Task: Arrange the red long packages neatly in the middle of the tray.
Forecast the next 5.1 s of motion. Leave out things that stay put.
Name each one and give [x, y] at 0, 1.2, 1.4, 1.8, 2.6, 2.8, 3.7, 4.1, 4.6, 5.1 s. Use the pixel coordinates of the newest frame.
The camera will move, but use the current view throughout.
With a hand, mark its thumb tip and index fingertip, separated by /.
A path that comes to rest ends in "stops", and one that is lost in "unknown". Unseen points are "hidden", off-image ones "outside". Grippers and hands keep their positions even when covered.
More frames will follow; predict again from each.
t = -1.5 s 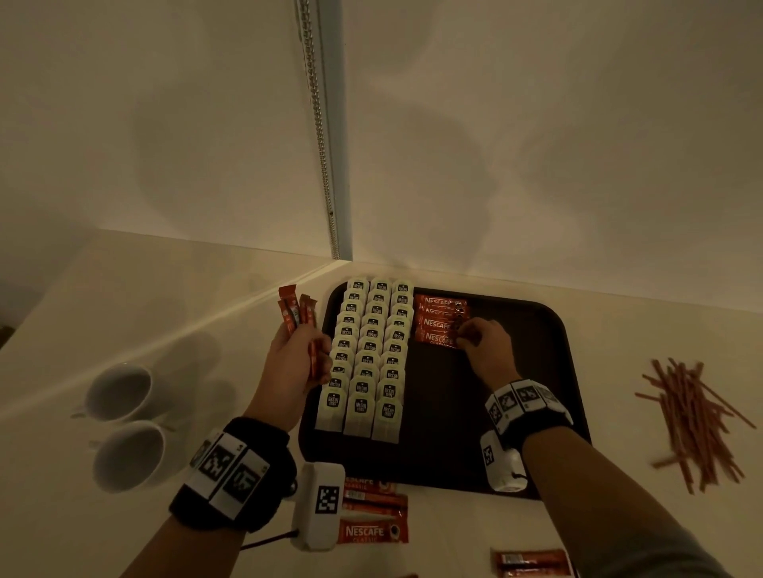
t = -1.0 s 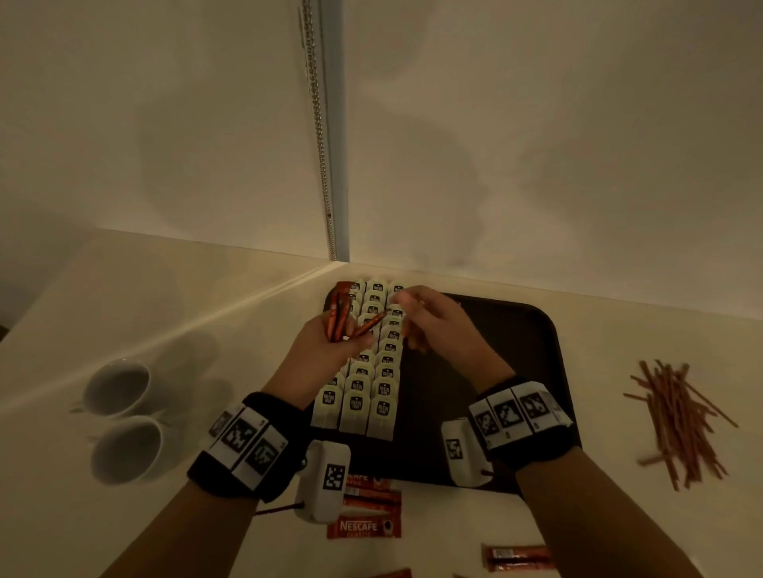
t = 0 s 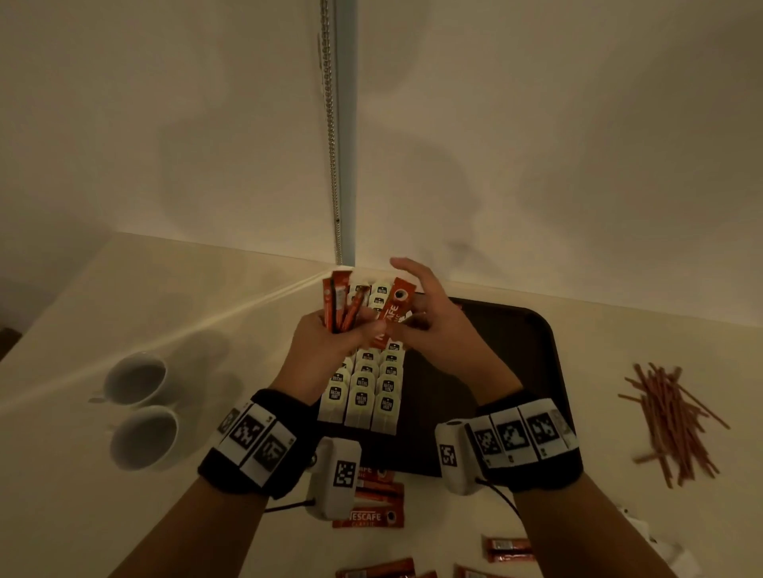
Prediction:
small bunch of red Nescafe sachets: [340, 301] [316, 302] [316, 310] [323, 311] [352, 309] [344, 303] [327, 292] [336, 291] [340, 281] [325, 292]
red Nescafe sachet: [393, 310] [437, 323] [437, 350] [434, 342] hidden hidden hidden [439, 342] stops
red Nescafe sachet: hidden hidden hidden hidden [384, 320] [387, 323] [392, 314] [398, 307] [394, 295] [422, 294]
left hand: [383, 323]/[377, 312] [338, 316]/[331, 321] [327, 332]/[325, 332] [332, 332]/[335, 331] [379, 333]/[373, 330] [381, 326]/[360, 333] [366, 304]/[354, 317] [368, 309]/[369, 295] [368, 302]/[371, 286] [359, 308]/[362, 301]
right hand: [385, 325]/[392, 265] [467, 324]/[460, 319] [461, 353]/[457, 346] [459, 346]/[457, 336] [408, 302]/[400, 308] [393, 317]/[388, 312] [388, 322]/[391, 287] [391, 301]/[399, 288] [411, 285]/[410, 266] [449, 296]/[449, 288]

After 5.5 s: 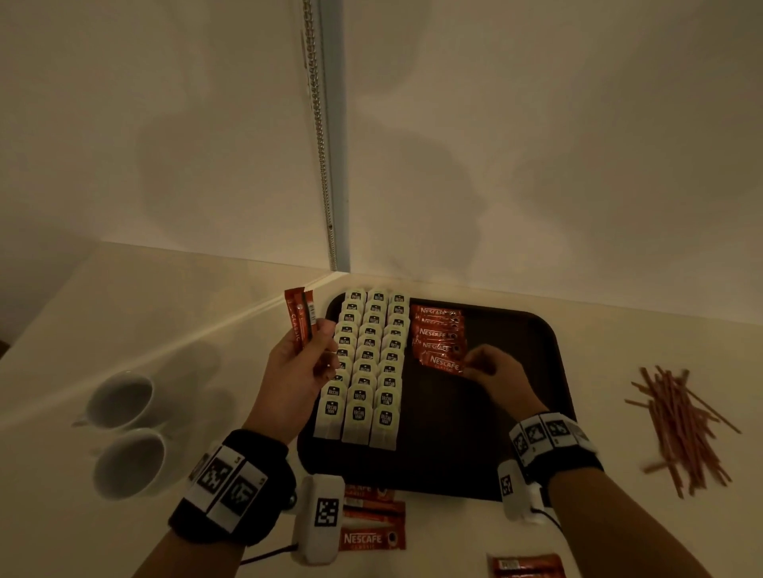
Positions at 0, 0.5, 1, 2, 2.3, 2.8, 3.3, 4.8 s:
small bunch of red Nescafe sachets: [299, 313] [298, 313] [334, 325] hidden hidden hidden hidden hidden
red Nescafe sachet: hidden hidden hidden [376, 333] [382, 332] [395, 315] [377, 325] [434, 367]
red Nescafe sachet: hidden hidden hidden [320, 306] [312, 303] [335, 314] [309, 306] [357, 324]
left hand: [329, 324]/[335, 328] [323, 326]/[333, 328] [331, 335]/[351, 328] [362, 330]/[360, 318] [337, 314]/[356, 322] [380, 341]/[374, 331] [365, 333]/[364, 313] [339, 342]/[348, 339]
right hand: [465, 371]/[464, 362] [457, 358]/[454, 348] [454, 361]/[458, 349] [384, 341]/[378, 328] [383, 345]/[380, 302] [381, 327]/[386, 282] [409, 312]/[401, 306] [460, 365]/[461, 355]

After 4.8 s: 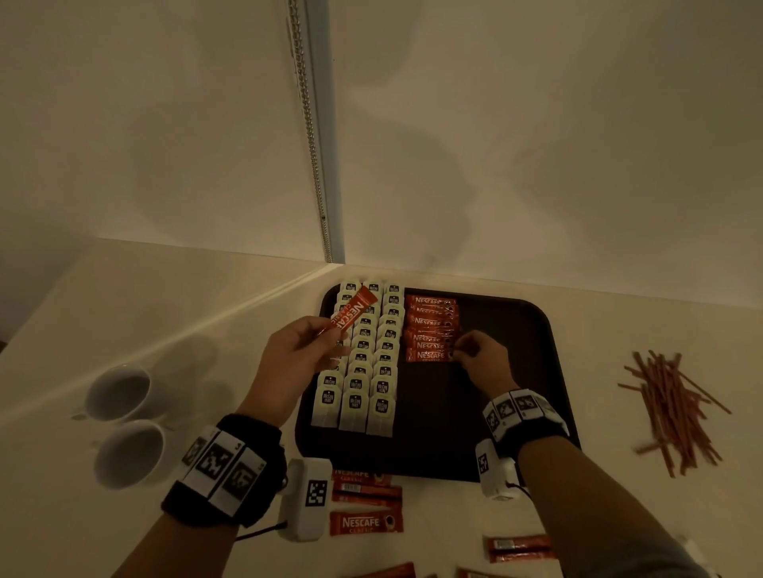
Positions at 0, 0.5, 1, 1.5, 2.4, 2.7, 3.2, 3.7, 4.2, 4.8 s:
red Nescafe sachet: [351, 312] [371, 323] [375, 326] [362, 317] [417, 306] [438, 368] [431, 360] [433, 373] stops
left hand: [333, 331]/[342, 327] [348, 326]/[350, 315] [375, 345]/[378, 334] [335, 325]/[339, 305] [341, 348]/[345, 319] [237, 448]/[251, 439] [188, 507]/[203, 498] [173, 517]/[190, 509] outside/[163, 574] outside
right hand: [455, 353]/[455, 343] [414, 319]/[408, 316] [366, 318]/[370, 312] [378, 309]/[367, 294] [445, 311]/[443, 304] [461, 372]/[457, 363] [453, 360]/[453, 352] [455, 367]/[456, 355] outside/[483, 533] outside/[446, 536]

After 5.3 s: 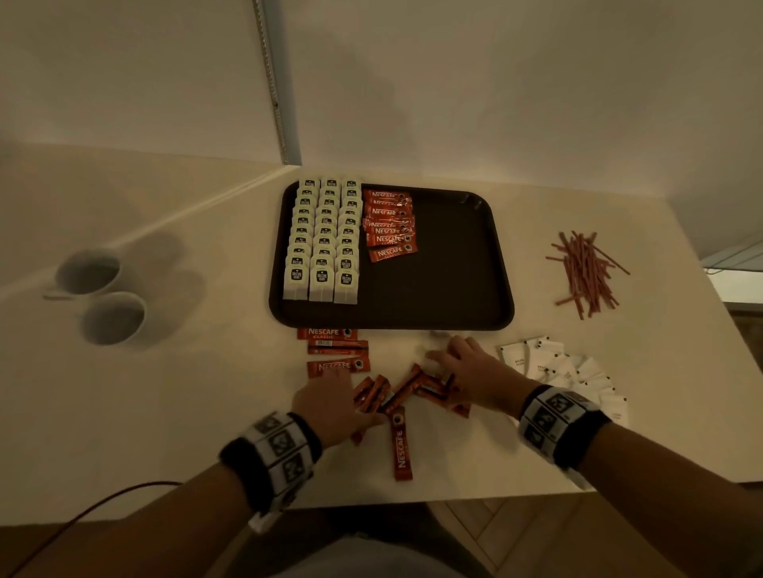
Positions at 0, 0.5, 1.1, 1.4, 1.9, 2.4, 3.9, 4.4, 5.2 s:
large bunch of red Nescafe sachets: [402, 396] [395, 395] [398, 417] [397, 428] [397, 293] [326, 228] [273, 235] [301, 223] [280, 206]
left hand: [387, 418]/[347, 377] [350, 393]/[357, 373] [400, 360]/[403, 361] [387, 395]/[396, 387] [381, 281]/[385, 286] [342, 217]/[352, 219] [276, 211]/[291, 223] [299, 196]/[317, 199] [312, 199]/[308, 193]
right hand: [442, 405]/[426, 350] [435, 384]/[434, 372] [415, 446]/[392, 421] [408, 431]/[386, 420] [415, 316]/[412, 308] [333, 275]/[325, 232] [326, 214]/[327, 220] [331, 208]/[321, 197] [344, 214]/[340, 191]

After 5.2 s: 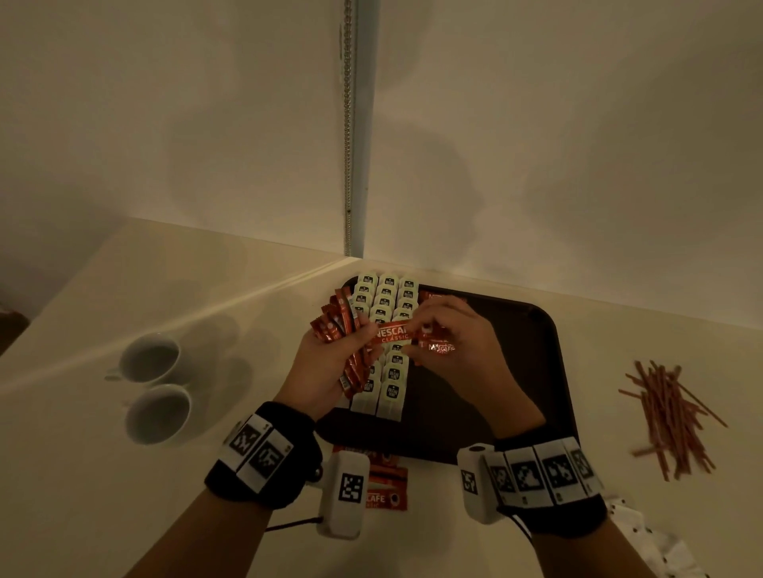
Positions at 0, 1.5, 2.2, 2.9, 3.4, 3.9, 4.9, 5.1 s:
red Nescafe sachet: [436, 347] [433, 367] [433, 354] hidden hidden hidden hidden hidden
large bunch of red Nescafe sachets: [342, 337] [301, 343] [317, 347] [335, 344] [311, 356] [312, 357] [311, 360] [319, 364]
red Nescafe sachet: [395, 333] [360, 339] [369, 346] [443, 360] [440, 361] [438, 366] [437, 358] [437, 358]
left hand: [375, 328]/[372, 323] [329, 339]/[329, 335] [345, 347]/[341, 339] [358, 335]/[355, 326] [335, 348]/[333, 341] [335, 349]/[334, 344] [337, 349]/[335, 346] [341, 348]/[343, 350]
right hand: [405, 349]/[405, 327] [440, 372]/[440, 356] [437, 350]/[437, 339] [469, 359]/[462, 351] [460, 360]/[457, 352] [459, 370]/[455, 361] [462, 360]/[459, 350] [460, 360]/[459, 350]

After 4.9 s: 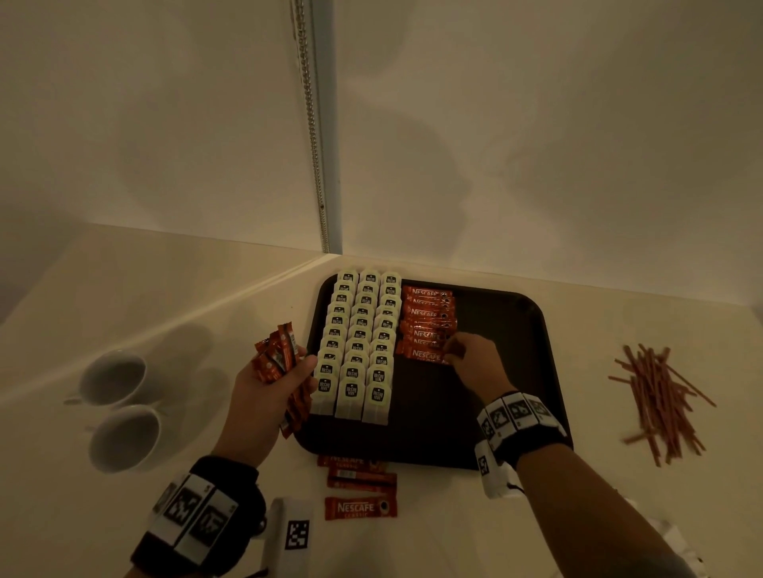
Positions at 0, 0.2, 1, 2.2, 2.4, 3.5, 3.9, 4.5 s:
large bunch of red Nescafe sachets: [284, 372] [292, 376] [344, 354] [334, 369] [334, 363] [301, 376] [309, 376] [312, 376]
red Nescafe sachet: hidden hidden [365, 332] [381, 341] [379, 338] [426, 365] stops
left hand: [311, 359]/[310, 354] [315, 358]/[318, 358] [356, 326]/[366, 326] [353, 337]/[367, 340] [352, 330]/[361, 332] [309, 348]/[318, 348] [316, 345]/[330, 345] [321, 347]/[333, 349]
right hand: [448, 355]/[444, 346] [446, 356]/[444, 346] [360, 348]/[362, 337] [381, 342]/[381, 331] [390, 337]/[383, 330] [452, 365]/[450, 357] stops

